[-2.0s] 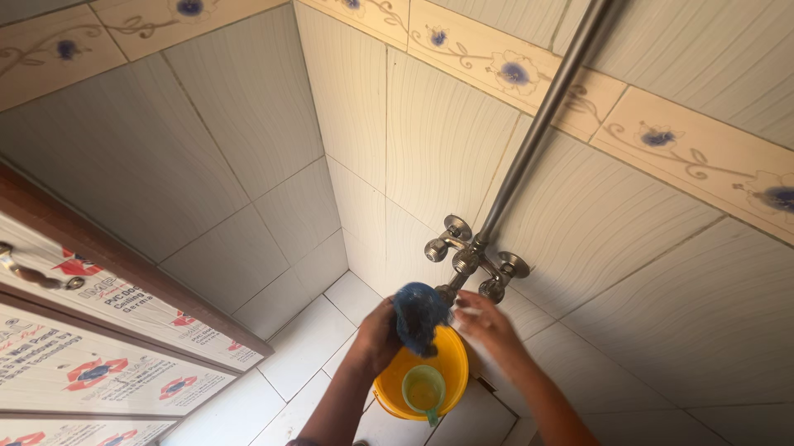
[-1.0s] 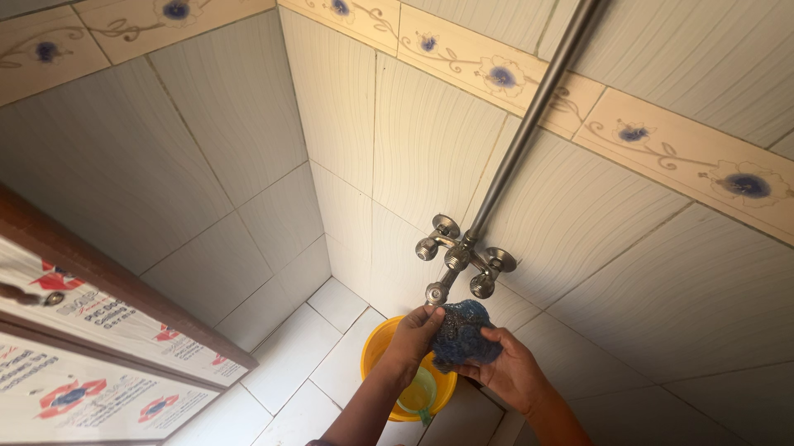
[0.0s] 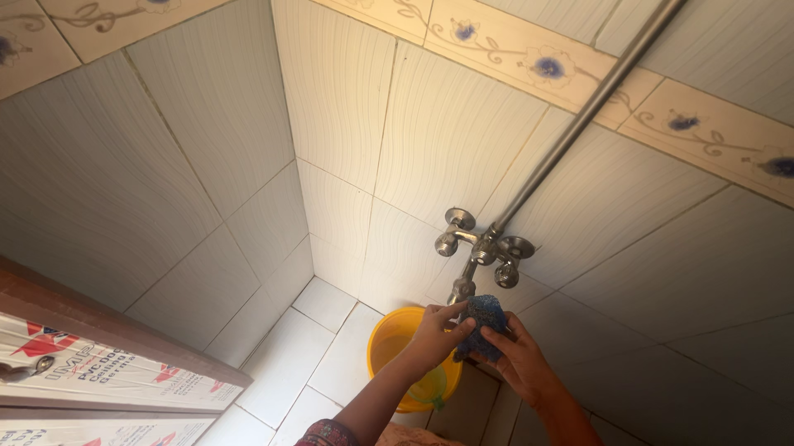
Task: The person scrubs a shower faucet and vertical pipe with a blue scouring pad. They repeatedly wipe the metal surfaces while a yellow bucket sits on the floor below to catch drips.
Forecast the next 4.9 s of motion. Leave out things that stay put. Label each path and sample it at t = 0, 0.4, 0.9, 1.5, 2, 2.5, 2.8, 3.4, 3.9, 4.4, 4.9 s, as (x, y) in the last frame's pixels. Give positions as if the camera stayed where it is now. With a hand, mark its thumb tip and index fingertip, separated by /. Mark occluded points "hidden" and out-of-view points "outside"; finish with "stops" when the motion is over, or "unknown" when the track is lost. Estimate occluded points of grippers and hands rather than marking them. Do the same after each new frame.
blue scouring pad: (481, 326) (483, 316) (453, 296) (442, 296) (465, 308) (462, 282) (459, 279) (455, 289) (460, 286) (470, 286) (465, 282)
left hand: (473, 323)/(466, 305) (470, 319)/(467, 305) (444, 310)/(446, 287) (431, 311)/(425, 292) (436, 310)/(437, 292) (446, 307)/(445, 289) (445, 310)/(449, 293) (444, 306)/(449, 292) (444, 305)/(445, 287) (446, 313)/(447, 293) (449, 313)/(450, 296)
right hand: (486, 328)/(484, 317) (484, 315)/(480, 300) (471, 309)/(459, 295) (460, 301)/(448, 291) (479, 320)/(469, 302) (468, 296)/(472, 288) (468, 296)/(468, 288) (467, 306)/(463, 288) (463, 290)/(468, 282) (468, 280)/(476, 277) (472, 300)/(471, 285)

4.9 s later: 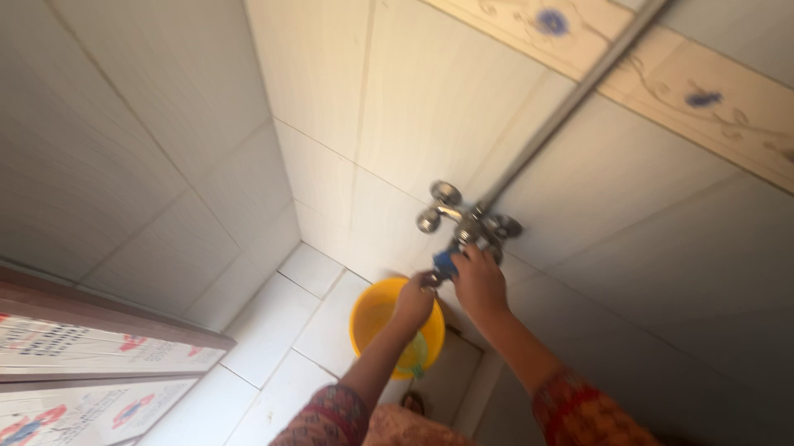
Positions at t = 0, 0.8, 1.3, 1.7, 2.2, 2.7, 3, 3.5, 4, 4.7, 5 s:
blue scouring pad: (447, 260) (457, 268) (471, 230) (477, 234) (490, 247) (484, 241) (480, 236) (472, 228) (464, 226) (459, 234) (459, 234)
left hand: (430, 290)/(433, 272) (431, 289)/(433, 268) (448, 267)/(447, 229) (450, 267)/(450, 228) (446, 271)/(455, 229) (448, 272)/(455, 233) (449, 271)/(457, 232) (447, 258)/(447, 237) (441, 265)/(446, 236) (453, 291)/(439, 236) (454, 295)/(444, 239)
right hand: (452, 279)/(452, 264) (453, 271)/(458, 258) (474, 238)/(482, 225) (477, 233)/(489, 227) (493, 232)/(488, 229) (479, 248)/(482, 233) (486, 250)/(488, 230) (482, 251)/(481, 231) (477, 246)/(472, 228) stops

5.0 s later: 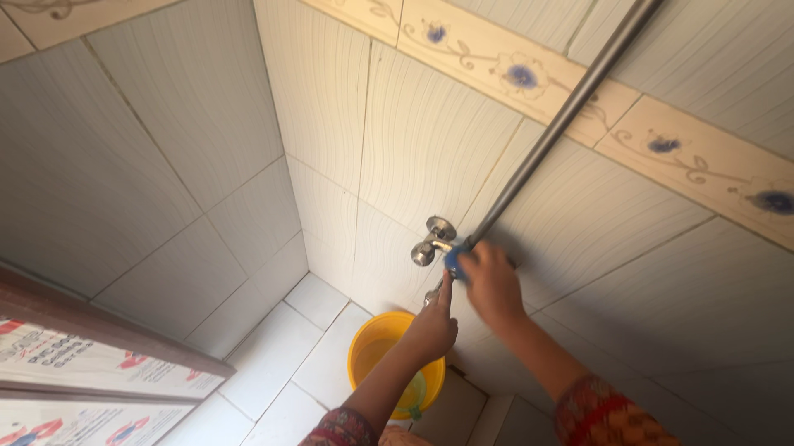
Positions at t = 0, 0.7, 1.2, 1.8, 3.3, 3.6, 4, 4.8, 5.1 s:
blue scouring pad: (457, 260) (454, 266) (468, 252) (464, 255) (491, 278) (490, 295) (479, 312) (464, 239) (460, 244)
left hand: (452, 320)/(442, 265) (456, 321)/(448, 272) (455, 325)/(448, 273) (456, 324)/(448, 273) (455, 319)/(450, 270) (470, 300)/(466, 285) (477, 305)/(472, 304) (477, 259)/(461, 240) (475, 259)/(462, 242)
right hand: (475, 277)/(465, 257) (463, 277)/(456, 259) (474, 274)/(472, 251) (473, 276)/(469, 252) (489, 265)/(486, 261) (504, 286)/(487, 280) (498, 305)/(490, 293) (481, 282)/(479, 265) (478, 282)/(477, 263)

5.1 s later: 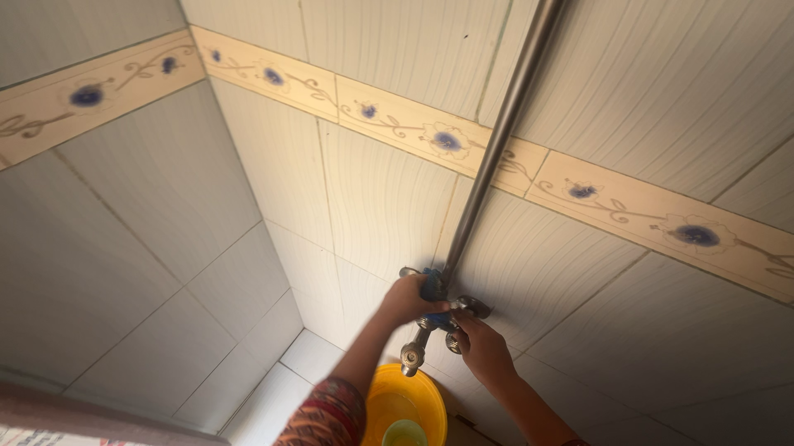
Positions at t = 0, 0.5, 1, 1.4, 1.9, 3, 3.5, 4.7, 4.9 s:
blue scouring pad: (433, 295) (436, 291) (420, 296) (435, 324) (455, 309) (452, 302) (452, 301) (422, 296) (422, 306)
left hand: (448, 309)/(436, 292) (449, 299)/(428, 290) (425, 288)/(412, 302) (427, 327)/(420, 314) (436, 306)/(430, 295) (436, 322)/(426, 304) (438, 322)/(426, 305) (428, 309)/(423, 298) (424, 322)/(420, 310)
right hand: (456, 332)/(453, 312) (456, 336)/(451, 315) (452, 324)/(455, 308) (441, 332)/(447, 315) (466, 307)/(479, 290) (445, 304)/(455, 287) (446, 303)/(455, 289) (434, 331)/(438, 306) (436, 333)/(439, 309)

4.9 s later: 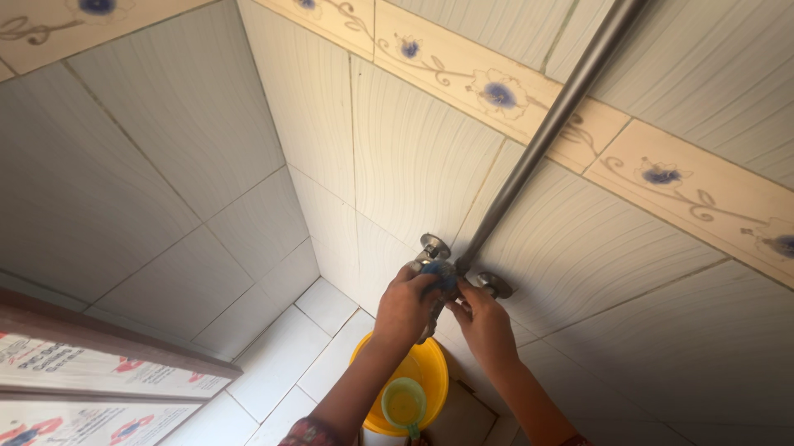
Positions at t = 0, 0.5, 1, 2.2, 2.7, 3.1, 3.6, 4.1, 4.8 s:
blue scouring pad: (438, 278) (441, 281) (410, 290) (443, 281) (424, 301) (442, 235) (437, 243) (444, 243) (443, 241)
left hand: (438, 295)/(435, 281) (433, 297)/(435, 292) (388, 280)/(381, 262) (432, 306)/(444, 280) (422, 302)/(427, 286) (429, 260)/(439, 233) (425, 262)/(443, 255) (432, 266)/(442, 263) (434, 275)/(437, 270)
right hand: (449, 307)/(455, 282) (448, 304)/(456, 281) (426, 317)/(435, 276) (445, 302)/(453, 281) (441, 307)/(450, 295) stops

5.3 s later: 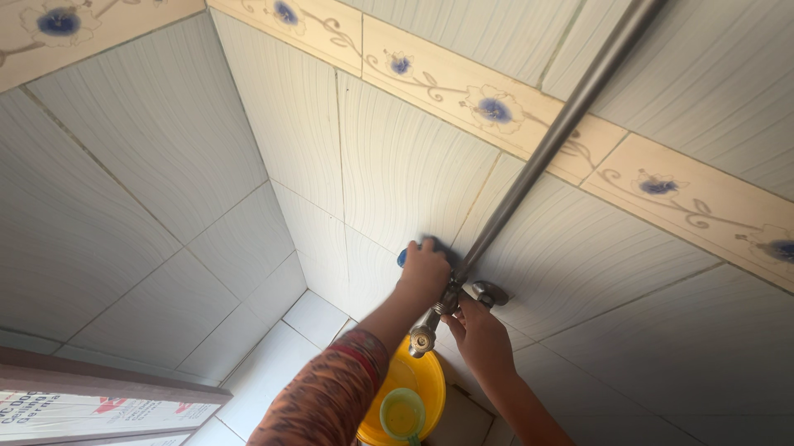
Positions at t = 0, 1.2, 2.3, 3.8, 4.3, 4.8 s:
blue scouring pad: (432, 253) (433, 285) (430, 291) (503, 223) (472, 250) (475, 258)
left hand: (437, 273)/(437, 265) (432, 296)/(442, 284) (426, 286)/(429, 282) (495, 251)/(471, 205) (488, 265)/(470, 237) (492, 270)/(472, 246)
right hand: (444, 318)/(453, 300) (449, 318)/(458, 308) (447, 315)/(458, 300) (483, 331)/(482, 319) stops

